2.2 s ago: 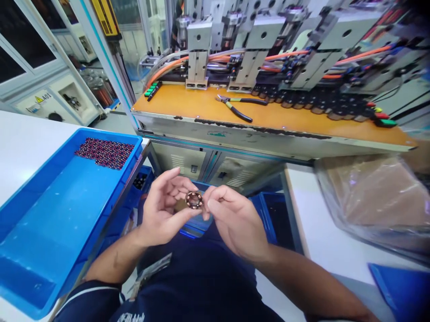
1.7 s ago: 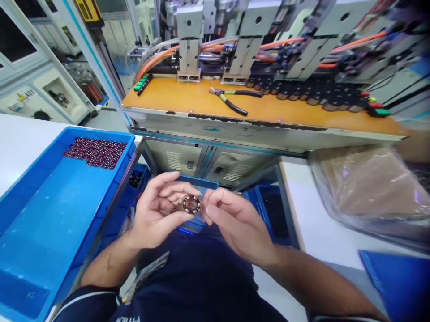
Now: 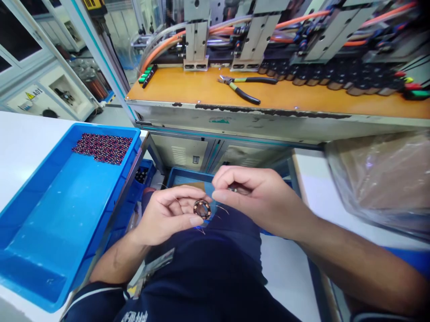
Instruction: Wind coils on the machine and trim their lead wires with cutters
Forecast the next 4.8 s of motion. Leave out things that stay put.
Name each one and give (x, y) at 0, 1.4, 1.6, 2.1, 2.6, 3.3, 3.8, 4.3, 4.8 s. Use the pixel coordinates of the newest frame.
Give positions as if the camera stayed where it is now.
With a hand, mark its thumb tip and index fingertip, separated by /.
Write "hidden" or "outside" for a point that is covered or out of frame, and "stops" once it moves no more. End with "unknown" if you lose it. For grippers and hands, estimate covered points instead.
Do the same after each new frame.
copper-wound stator coil: (202, 209) (200, 216) (203, 221) (205, 221) (210, 215) (215, 201) (212, 219) (209, 202) (214, 217)
left hand: (203, 225)/(205, 198) (209, 247)/(209, 209) (207, 247)/(213, 212) (208, 245)/(216, 214) (215, 240)/(220, 208) (210, 213)/(212, 195) (195, 223)/(209, 206) (208, 240)/(200, 211) (211, 226)/(218, 213)
right hand: (211, 192)/(222, 203) (232, 232)/(232, 236) (230, 224)/(224, 216) (223, 229)/(217, 220) (228, 217)/(223, 219) (228, 204)/(228, 207) (227, 215)/(227, 226) (222, 202)/(220, 202) (224, 214)/(225, 222)

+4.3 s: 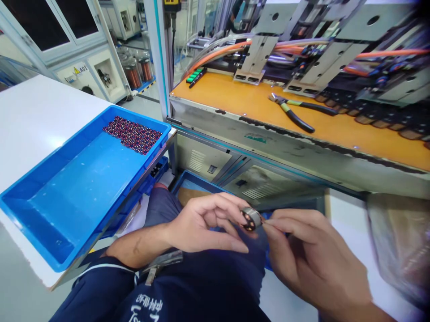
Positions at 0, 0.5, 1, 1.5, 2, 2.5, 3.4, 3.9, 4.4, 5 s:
copper-wound stator coil: (251, 218) (257, 236) (274, 230) (267, 216) (271, 219) (265, 216) (275, 210) (267, 213) (265, 214) (253, 210)
left hand: (247, 258)/(238, 224) (257, 245)/(258, 232) (252, 230)/(264, 209) (260, 246)/(240, 217) (270, 227)/(265, 217) (270, 238)/(245, 216) (250, 202)/(258, 195) (273, 233)/(282, 204) (258, 230)/(274, 210) (249, 220)/(272, 214)
right hand: (264, 222)/(263, 222) (273, 237)/(272, 245) (292, 232)/(290, 236) (293, 220)/(292, 223) (295, 229)/(297, 235) (290, 218)/(292, 226) (268, 225)/(272, 209) (267, 221)/(271, 221) (294, 233)/(299, 238) (308, 232)/(291, 227)

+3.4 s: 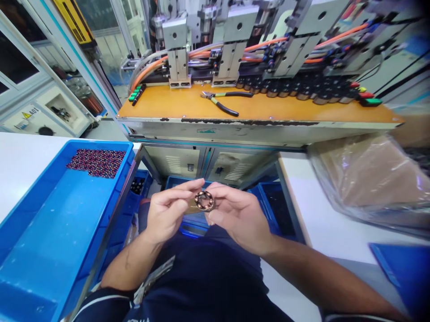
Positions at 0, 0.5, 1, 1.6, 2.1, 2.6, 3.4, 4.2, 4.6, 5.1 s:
copper-wound stator coil: (205, 200) (206, 204) (200, 206) (196, 205) (185, 200) (161, 192) (171, 191) (174, 191) (177, 197) (177, 200)
green and black wire cutters: (233, 90) (233, 90) (233, 90) (233, 90) (233, 90) (221, 112) (202, 219) (204, 216) (210, 222) (206, 223)
left hand: (187, 200)/(190, 193) (212, 219)/(209, 193) (204, 220)/(205, 200) (197, 214)/(206, 204) (186, 211)/(191, 204) (164, 202)/(163, 194) (173, 202)/(173, 192) (176, 201)/(177, 194) (180, 209)/(157, 203) (178, 213)/(158, 206)
right hand: (204, 215)/(203, 200) (210, 210)/(211, 209) (222, 214)/(217, 218) (225, 210)/(215, 211) (200, 142)/(207, 153) (216, 126)/(222, 119) (211, 248)/(189, 210) (209, 239)/(192, 211) (225, 249)/(204, 210) (221, 251)/(198, 212)

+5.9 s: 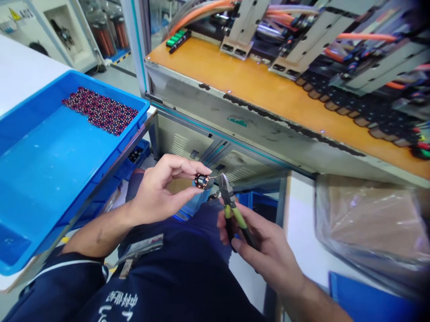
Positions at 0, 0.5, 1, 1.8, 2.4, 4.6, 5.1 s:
copper-wound stator coil: (202, 181) (192, 178) (193, 178) (163, 178) (176, 175) hidden hidden
green and black wire cutters: (233, 214) (220, 213) (224, 206) (246, 78) (221, 46) stops
left hand: (201, 195)/(193, 178) (192, 192)/(179, 166) (193, 193)/(182, 165) (162, 189)/(162, 168) (169, 188)/(180, 177) outside unknown
right hand: (231, 238)/(224, 204) (223, 241)/(216, 199) (222, 227)/(218, 192) (246, 71)/(250, 72) (183, 184)/(184, 178) unknown

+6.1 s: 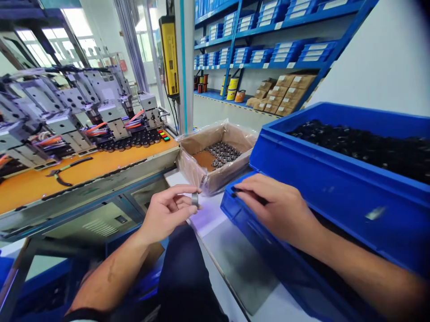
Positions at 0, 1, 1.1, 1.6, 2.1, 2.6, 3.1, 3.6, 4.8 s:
bare steel stator core: (195, 199) (194, 228) (198, 230) (195, 235) (194, 239) (194, 240) (193, 239) (194, 240) (182, 235)
black plastic end cap: (236, 190) (204, 229) (205, 230) (199, 236) (199, 240) (199, 240) (198, 242) (198, 242) (179, 233)
left hand: (198, 210)/(198, 192) (203, 244)/(199, 221) (207, 248)/(202, 224) (206, 254)/(198, 224) (205, 258)/(198, 229) (205, 259)/(197, 229) (205, 263)/(198, 230) (208, 262)/(199, 231) (189, 243)/(185, 227)
right hand: (241, 193)/(235, 193) (203, 239)/(206, 241) (204, 237)/(207, 240) (206, 239)/(198, 235) (204, 245)/(199, 237) (203, 245)/(198, 238) (204, 244)/(198, 239) (202, 249)/(196, 240) unknown

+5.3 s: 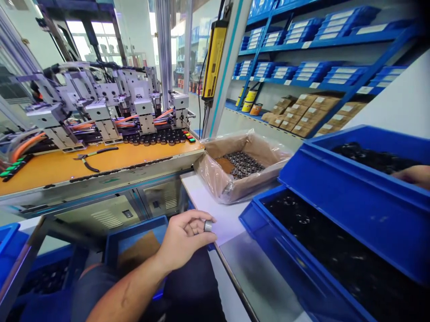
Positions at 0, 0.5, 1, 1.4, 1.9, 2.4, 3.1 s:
bare steel stator core: (208, 226) (213, 225) (239, 242) (237, 244) (237, 239) (244, 251) (244, 244)
black plastic end cap: (204, 226) (209, 224) (234, 241) (232, 242) (233, 239) (244, 256) (243, 249)
left hand: (221, 240)/(213, 222) (223, 241)/(218, 218) (251, 263)/(246, 233) (249, 266)/(243, 235) (256, 260)/(237, 232) (244, 260)/(250, 243) (244, 254)/(252, 236)

